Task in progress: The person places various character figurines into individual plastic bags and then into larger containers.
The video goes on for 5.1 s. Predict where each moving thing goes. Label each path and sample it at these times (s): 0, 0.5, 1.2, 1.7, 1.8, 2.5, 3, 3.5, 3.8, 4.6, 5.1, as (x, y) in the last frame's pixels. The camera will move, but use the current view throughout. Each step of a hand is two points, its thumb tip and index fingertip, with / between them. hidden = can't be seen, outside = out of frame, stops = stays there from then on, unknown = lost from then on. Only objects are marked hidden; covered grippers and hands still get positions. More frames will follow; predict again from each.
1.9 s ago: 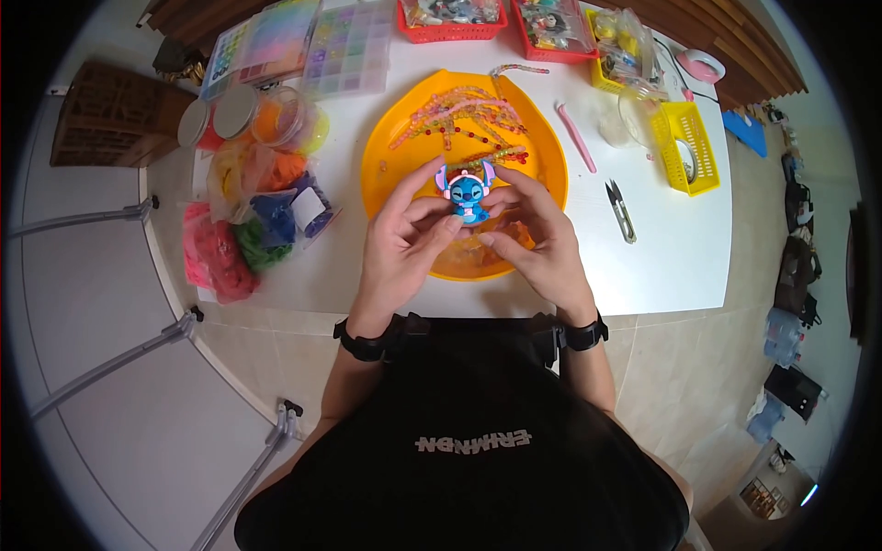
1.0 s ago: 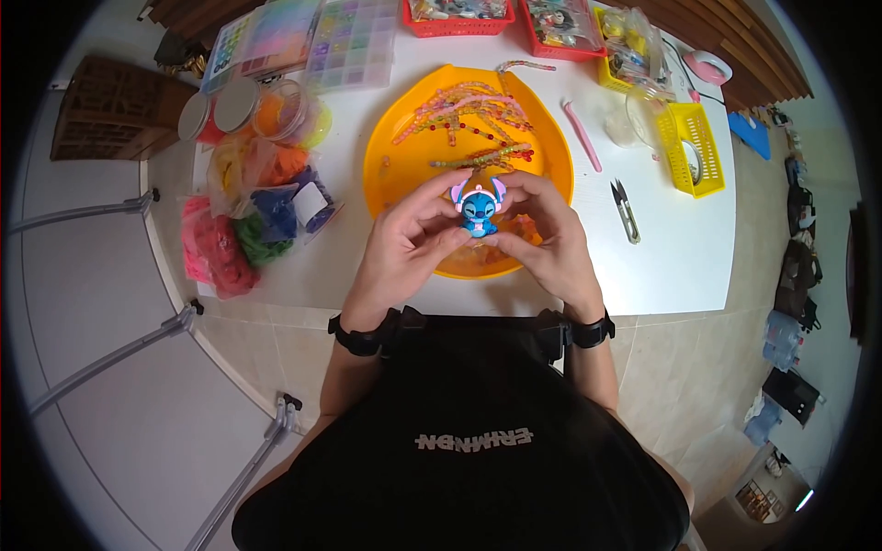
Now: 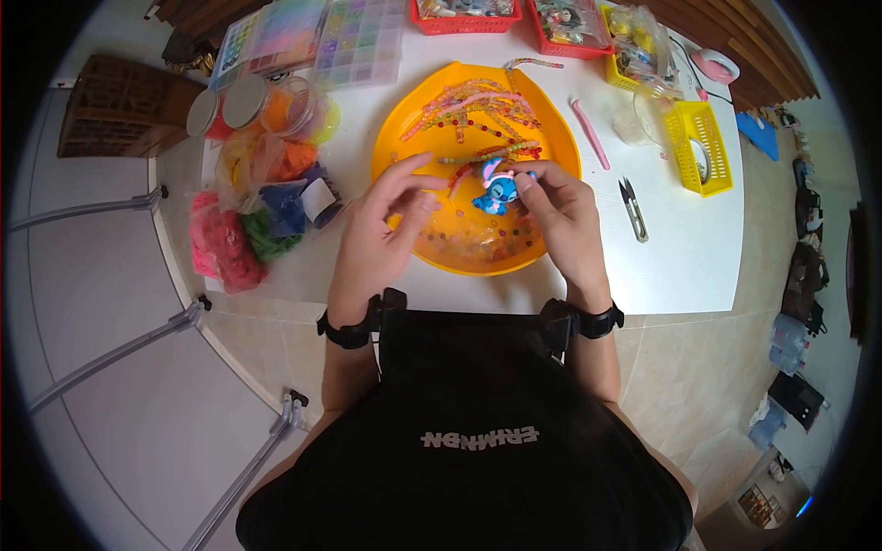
blue Stitch figurine: (496, 191) (496, 195) (488, 214) (490, 217) (512, 183) (484, 205) (473, 206) (479, 208) (482, 215) (495, 223) (487, 244)
small clear zip bag: (466, 240) (456, 237) (464, 240) (472, 243) (475, 236) (480, 237) (478, 235) (480, 223) (483, 216) (489, 208) (486, 221)
left hand: (427, 199)/(425, 157) (419, 239)/(410, 206) (436, 218)/(432, 210) (445, 218)/(452, 207) (447, 216)/(455, 206) (461, 231)/(476, 221) (458, 225)/(473, 215) (450, 217)/(463, 208) (450, 215)/(457, 209) (450, 198)/(453, 189) (450, 194)/(454, 190)
right hand: (520, 180)/(508, 174) (515, 182)/(505, 180) (506, 198)/(495, 191) (514, 200)/(501, 194) (542, 176)/(528, 167) (508, 212)/(505, 190) (500, 222)/(496, 203) (499, 225)/(494, 200) (503, 214)/(503, 196) (527, 190)/(522, 180) (515, 187)/(509, 186)

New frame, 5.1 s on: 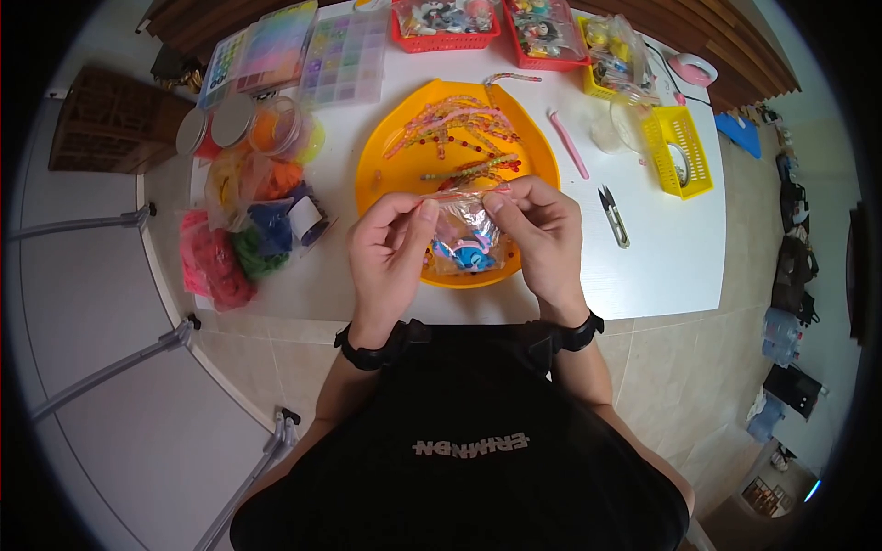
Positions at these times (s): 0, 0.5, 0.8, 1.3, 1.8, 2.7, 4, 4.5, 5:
blue Stitch figurine: (469, 256) (463, 249) (465, 252) (463, 252) (463, 252) (478, 242) (446, 16) stops
small clear zip bag: (466, 234) (463, 233) (463, 236) (460, 234) (460, 234) (475, 215) (454, 8) stops
left hand: (431, 209)/(436, 205) (448, 215)/(447, 205) (455, 219)/(455, 206) (440, 211)/(442, 200) (426, 202)/(437, 208) (474, 266)/(482, 229) (413, 201)/(426, 187) (405, 204)/(421, 194) (406, 203)/(422, 195)
right hand: (493, 201)/(488, 200) (481, 212)/(472, 201) (477, 214)/(470, 209) (481, 208)/(475, 204) (484, 204)/(477, 202) (517, 167)/(493, 176) (465, 15)/(466, 26) (481, 26)/(494, 29) (584, 94)/(589, 81)

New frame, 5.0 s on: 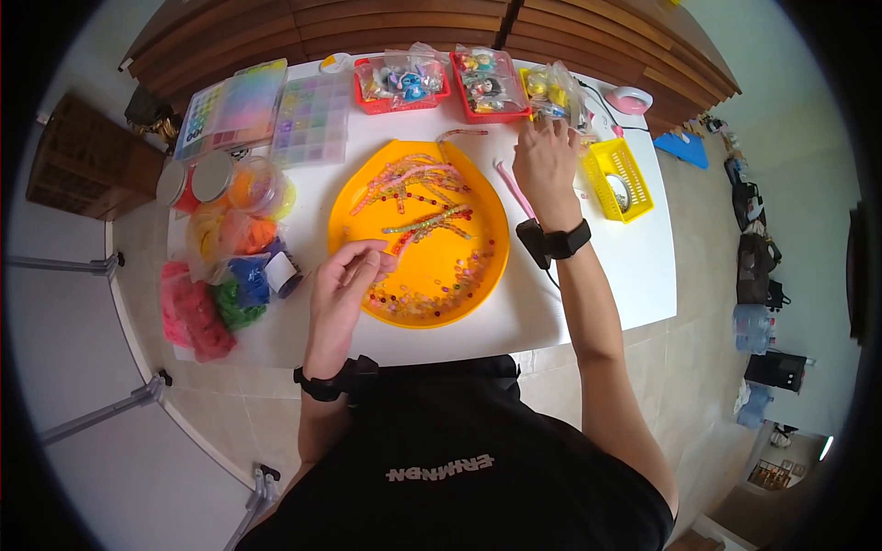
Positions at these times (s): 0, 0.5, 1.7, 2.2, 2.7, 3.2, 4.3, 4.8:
yellow plastic basket: (550, 103) (552, 105) (561, 82) (470, 105) (419, 183) (421, 189) (409, 218) (414, 243)
pile of bagged figurines: (555, 94) (556, 95) (570, 72) (476, 87) (420, 169) (417, 178) (414, 267) (418, 296)
left hand: (375, 254)/(388, 247) (378, 256)/(389, 249) (378, 258)/(389, 252) (359, 234)/(367, 216) (341, 199)/(363, 188) (330, 189)/(356, 189) (325, 222)/(352, 216) (358, 241)/(354, 237)
right hand: (525, 143)/(529, 131) (546, 140)/(550, 126) (552, 101)/(562, 101) (515, 149)/(519, 144) (477, 212)/(472, 202) (480, 207)/(488, 185) (481, 210)/(475, 220) (471, 236)/(471, 232)

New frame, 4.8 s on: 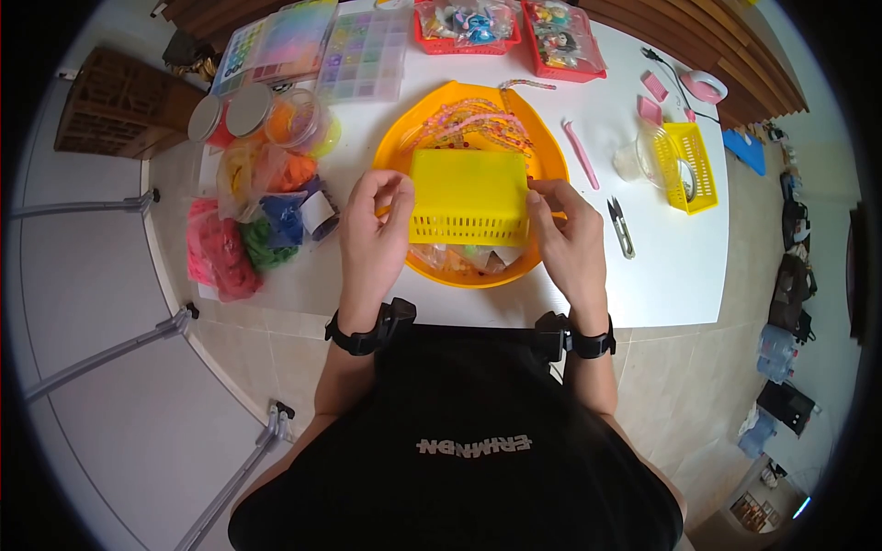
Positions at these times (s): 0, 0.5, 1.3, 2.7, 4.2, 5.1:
yellow plastic basket: (469, 196) (468, 193) (474, 125) (481, 103) stops
left hand: (406, 187)/(402, 181) (412, 200)/(408, 187) (400, 150)/(408, 123) (395, 147)/(415, 133) (368, 234)/(354, 153) (437, 244)/(419, 221)
right hand: (534, 197)/(534, 193) (545, 231)/(533, 171) (537, 124)/(547, 129) (549, 127)/(548, 99) (496, 264)/(552, 161) (501, 233)/(506, 190)

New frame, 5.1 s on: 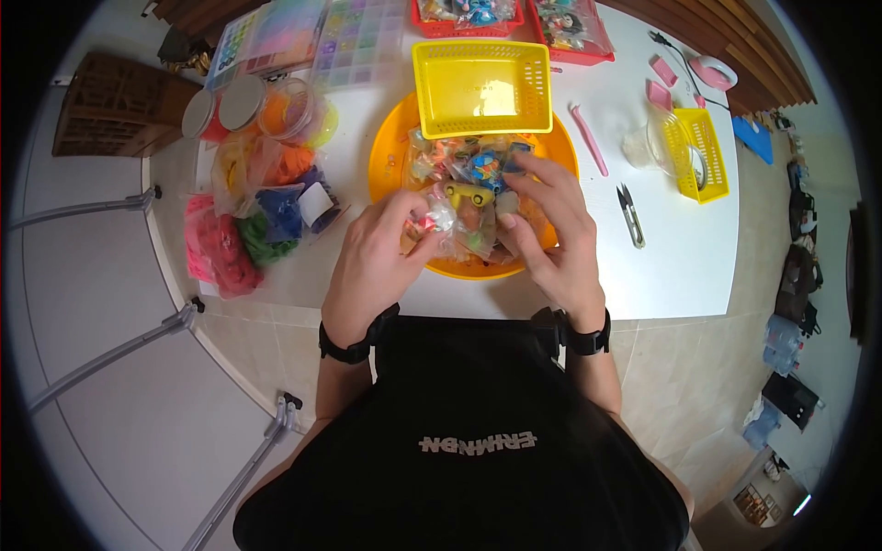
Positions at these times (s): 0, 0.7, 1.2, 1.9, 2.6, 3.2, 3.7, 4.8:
red and yellow fortune god figurine: (433, 219) (486, 188) (473, 195) (476, 250) (464, 226) (471, 242) (479, 215) (501, 203)
clear zip bag with white label: (434, 225) (474, 186) (463, 179) (472, 225) (480, 212) (485, 226) (486, 210) (468, 202)
left hand: (439, 236)/(420, 212) (451, 186)/(440, 157) (428, 159)/(450, 151) (479, 219)/(486, 211) (484, 244)/(486, 207) (488, 267)/(492, 226) (481, 238)/(478, 204) (415, 185)/(437, 193)
right hand: (507, 224)/(511, 179) (519, 191)/(515, 190) (498, 208)/(493, 195) (501, 203)/(497, 179) (521, 218)/(517, 199) (535, 217)/(513, 205) (519, 208)/(519, 197) (532, 202)/(534, 194)

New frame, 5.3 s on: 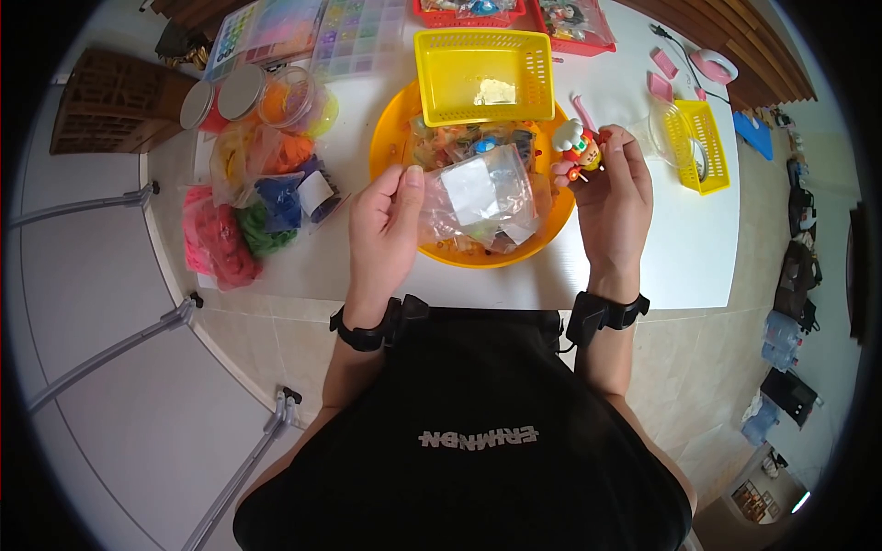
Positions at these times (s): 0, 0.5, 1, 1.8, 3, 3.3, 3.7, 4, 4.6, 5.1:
red and yellow fortune god figurine: (579, 149) (497, 183) (477, 175) (482, 174) (484, 174) (485, 175) (484, 170) (487, 168) (484, 172) (457, 168)
clear zip bag with white label: (477, 197) (493, 232) stops
left hand: (418, 172)/(426, 190) (480, 217)/(471, 162) (475, 210)/(462, 152) (481, 203)/(445, 145) (480, 204)/(447, 167) (481, 205)/(452, 170) (479, 201)/(460, 167) (479, 203)/(464, 167) (478, 206)/(461, 169) (428, 167)/(468, 152)
right hand: (612, 138)/(594, 128) (518, 185)/(503, 145) (494, 212)/(508, 154) (497, 206)/(518, 158) (503, 203)/(521, 174) (500, 206)/(519, 175) (497, 206)/(508, 174) (501, 203)/(509, 183) (503, 205)/(504, 191) (499, 215)/(485, 199)

